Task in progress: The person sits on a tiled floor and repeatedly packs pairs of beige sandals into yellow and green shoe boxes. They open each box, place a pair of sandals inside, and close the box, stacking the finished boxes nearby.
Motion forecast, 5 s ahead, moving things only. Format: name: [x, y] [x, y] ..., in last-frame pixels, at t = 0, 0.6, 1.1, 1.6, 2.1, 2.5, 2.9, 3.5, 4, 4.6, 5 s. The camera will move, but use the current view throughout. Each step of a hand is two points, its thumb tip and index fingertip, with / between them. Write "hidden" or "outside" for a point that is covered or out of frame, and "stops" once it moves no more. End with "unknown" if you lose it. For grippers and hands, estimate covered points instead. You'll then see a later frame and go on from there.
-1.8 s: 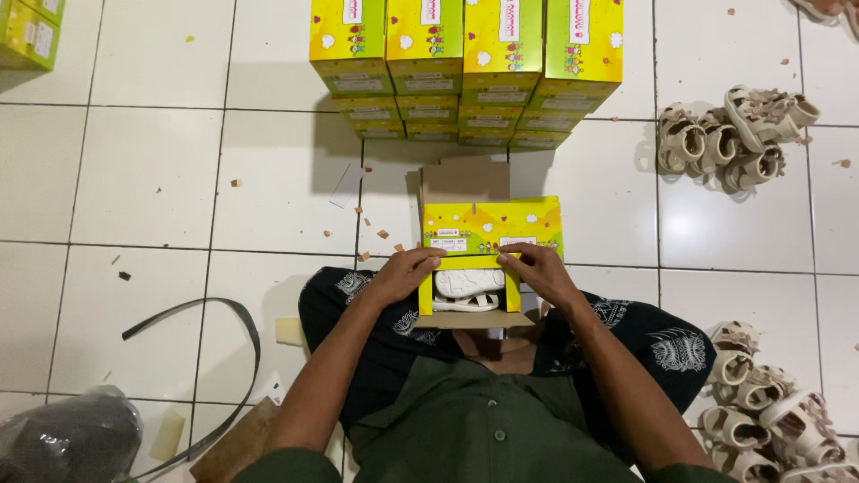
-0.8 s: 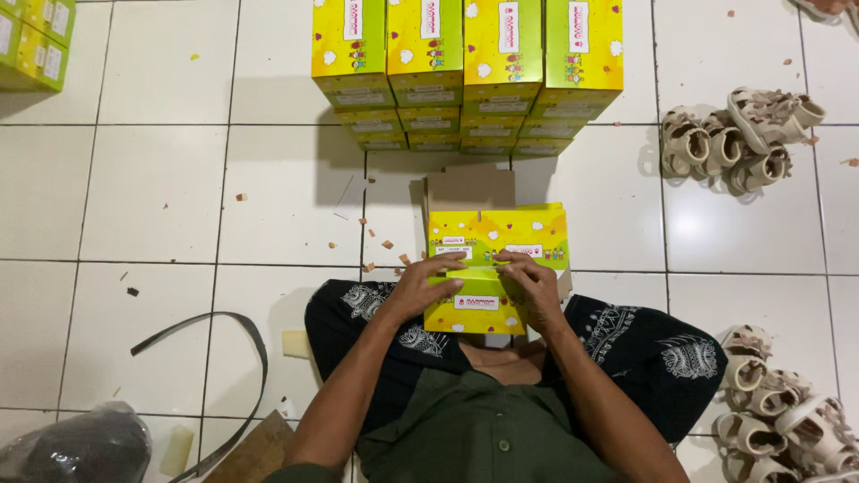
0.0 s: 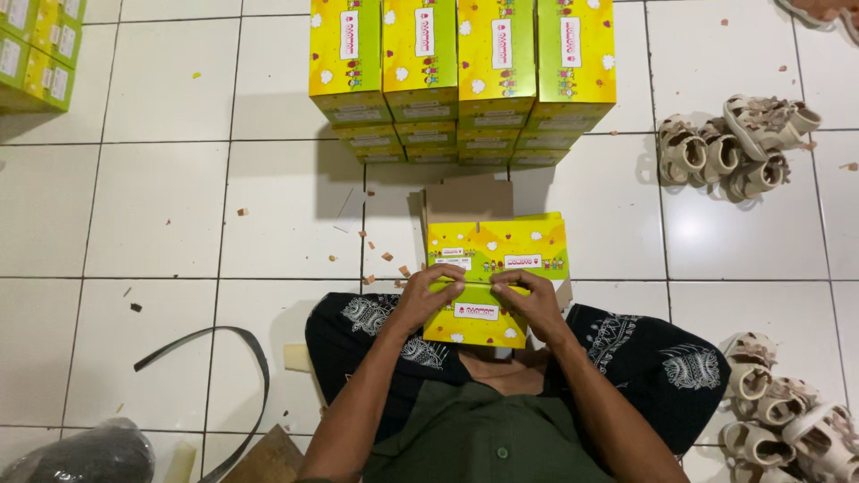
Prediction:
yellow and green shoe box: [475, 313] [479, 344] [492, 313] [469, 272] [472, 253] [480, 277] [480, 277] [480, 255] [477, 252] [484, 241] [483, 255]
yellow and green shoe box: [576, 56] [576, 56] [576, 56] [576, 56] [608, 66] [604, 280] [576, 276] [591, 42] [582, 38] [574, 36] [582, 41]
left hand: [462, 287]/[462, 284] [464, 311]/[463, 311] [448, 313]/[419, 277] [459, 283]/[439, 258] [472, 272]/[431, 238] [591, 326]/[613, 280] [524, 280]/[536, 242] [453, 272]/[426, 253] [462, 269]/[444, 250] [468, 254]/[447, 240] [473, 274]/[450, 261]
right hand: [497, 288]/[495, 284] [496, 324]/[504, 306] [524, 314]/[519, 301] [545, 132]/[601, 89] [635, 95]/[670, 80] [708, 302]/[644, 288] [648, 322]/[605, 301] [629, 52]/[625, 46] [632, 44]/[629, 25] outside [504, 267]/[498, 255]

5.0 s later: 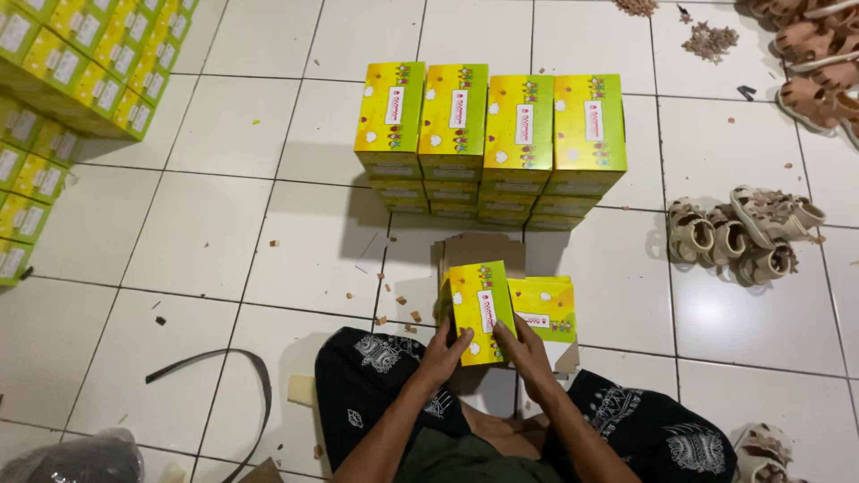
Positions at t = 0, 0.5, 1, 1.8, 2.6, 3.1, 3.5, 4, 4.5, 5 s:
yellow and green shoe box: [482, 313] [362, 143] [349, 61] [368, 101] stops
yellow and green shoe box: [532, 309] [532, 309] [532, 309] [502, 309] [563, 338] [522, 330] [506, 302] [506, 307] [513, 311] [526, 313]
left hand: [469, 330]/[450, 315] [343, 185]/[339, 158] [322, 82]/[330, 80] [422, 307]/[403, 286] [491, 410]/[489, 398] [502, 399]/[480, 306] [466, 363]/[455, 319] [445, 340]/[432, 315] [490, 337]/[458, 279] [485, 330]/[462, 286]
right hand: [499, 326]/[496, 314] [395, 193]/[401, 150] [374, 85]/[371, 96] [534, 322]/[557, 312] [555, 414]/[550, 415] [519, 425]/[519, 420] [536, 347]/[535, 311] [494, 328]/[471, 302] [522, 341]/[484, 308] [575, 332]/[573, 288]

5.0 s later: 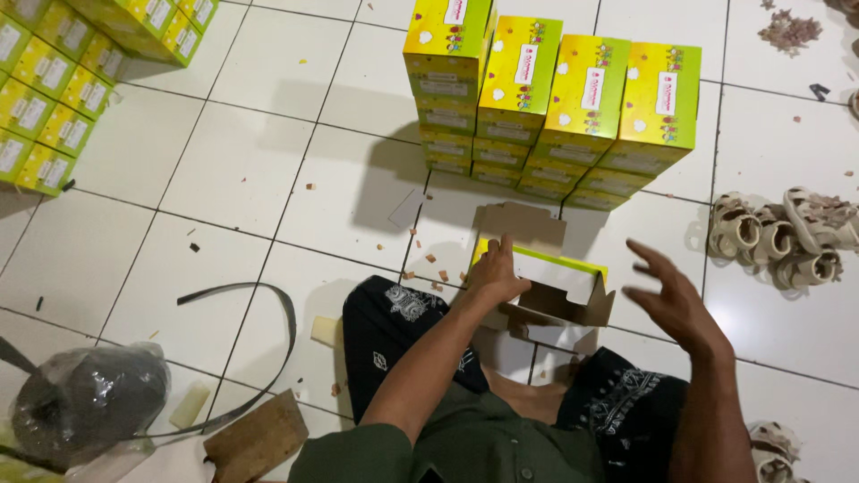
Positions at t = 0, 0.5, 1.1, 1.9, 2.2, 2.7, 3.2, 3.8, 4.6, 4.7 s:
yellow and green shoe box: [550, 284] [539, 280] [538, 284] [538, 284] [538, 285] [536, 287] [536, 267] [519, 308] [510, 264] [510, 264]
left hand: [524, 284]/[507, 239] [532, 283]/[507, 239] [533, 288]/[508, 242] [535, 287]/[507, 244] [535, 289]/[509, 244] [519, 257]/[507, 232] [546, 295]/[521, 234] [504, 329]/[511, 306] [514, 279]/[526, 255] [515, 274]/[524, 257]
right hand: [622, 289]/[625, 248] [547, 288]/[593, 264] [576, 332]/[605, 271] [562, 288]/[586, 271] [562, 291]/[587, 274] [599, 284]/[585, 280] [643, 303]/[615, 296] [525, 370]/[516, 336] [516, 311]/[525, 291] [527, 295]/[536, 294]

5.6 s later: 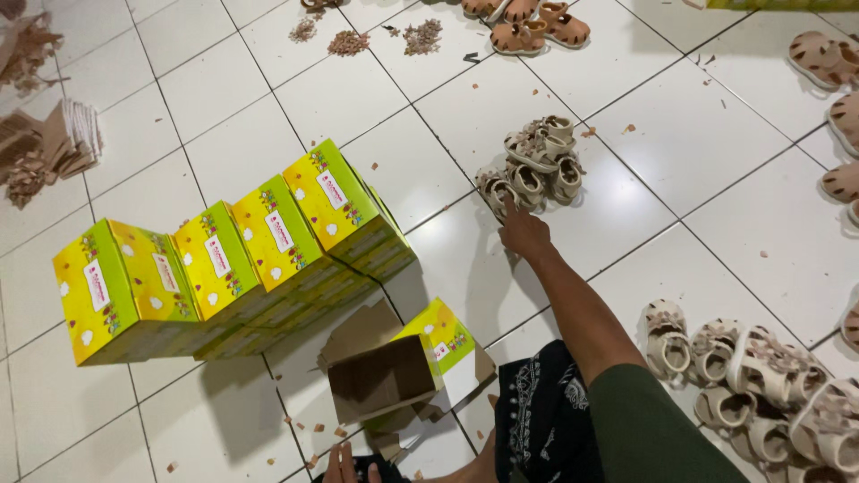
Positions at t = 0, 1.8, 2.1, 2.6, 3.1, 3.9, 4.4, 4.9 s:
beige sandal: [498, 195] [518, 276] [518, 276] [518, 276] [502, 281] [420, 426] [420, 437] [425, 458]
beige sandal: [530, 150] [533, 147] [505, 161] [531, 273] [532, 295] outside outside outside
left hand: [370, 448]/[343, 428] [388, 399]/[364, 383] [388, 428]/[363, 410] [383, 475]/[355, 454] outside outside outside outside/[347, 477]
right hand: [500, 232]/[506, 199] [555, 149]/[556, 140] [519, 190]/[525, 183] [525, 301]/[544, 290] [524, 313]/[543, 318] outside outside outside/[393, 455]

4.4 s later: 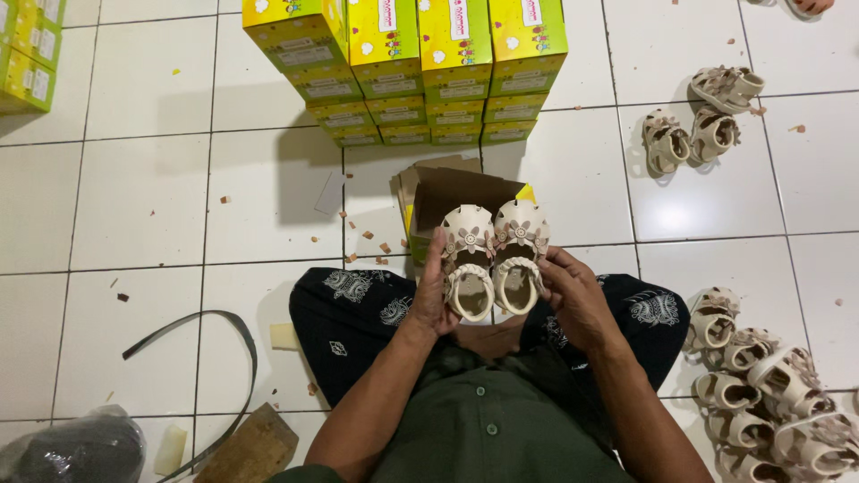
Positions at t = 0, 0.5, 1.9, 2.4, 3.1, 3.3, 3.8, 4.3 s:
yellow and green shoe box: [454, 208] [454, 208] [454, 208] [470, 210] [471, 207] [473, 209] [472, 210] [460, 210]
beige sandal: [467, 260] [455, 281] [482, 303] [472, 211] [444, 205] [442, 211] [431, 213] [422, 200]
beige sandal: [518, 255] [512, 202] [422, 188] stops
left hand: [438, 229]/[487, 231] [450, 254]/[441, 227] [478, 329]/[481, 264] [422, 229]/[401, 200] [426, 238]/[402, 215] [430, 237]/[405, 224] [429, 229]/[405, 222] [439, 230]/[415, 225]
right hand: [543, 259]/[527, 256] [519, 226]/[532, 201] [490, 292]/[485, 277] [499, 215]/[497, 190] [464, 231]/[462, 196] [463, 227]/[464, 203] [462, 229]/[456, 206] [481, 188]/[488, 182]

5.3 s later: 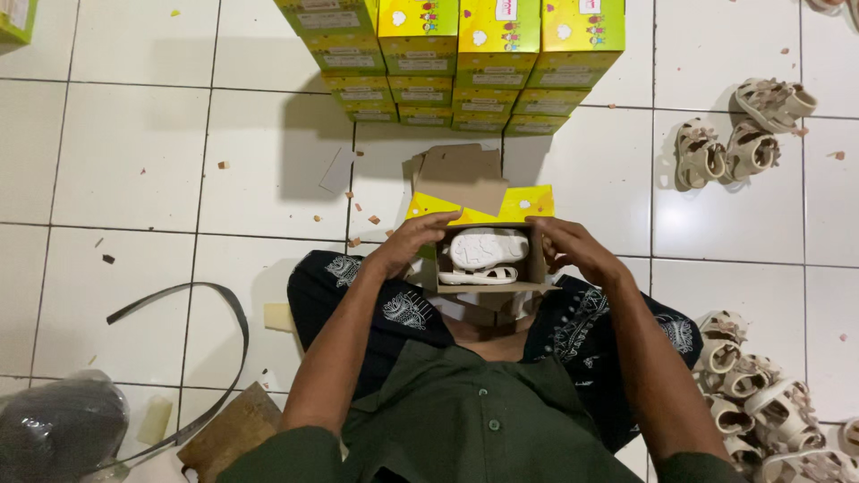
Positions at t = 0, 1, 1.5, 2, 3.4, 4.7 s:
yellow and green shoe box: [491, 258] [488, 260] [484, 255] [490, 247] [473, 272] outside
left hand: [450, 238]/[461, 215] [453, 235]/[459, 226] [443, 229]/[454, 226] [481, 230]/[477, 212] [444, 235]/[437, 236] [331, 239]/[318, 230]
right hand: [533, 230]/[529, 223] [525, 258]/[530, 238] [505, 234]/[508, 217] [519, 222]/[513, 217] [490, 257]/[506, 240] outside

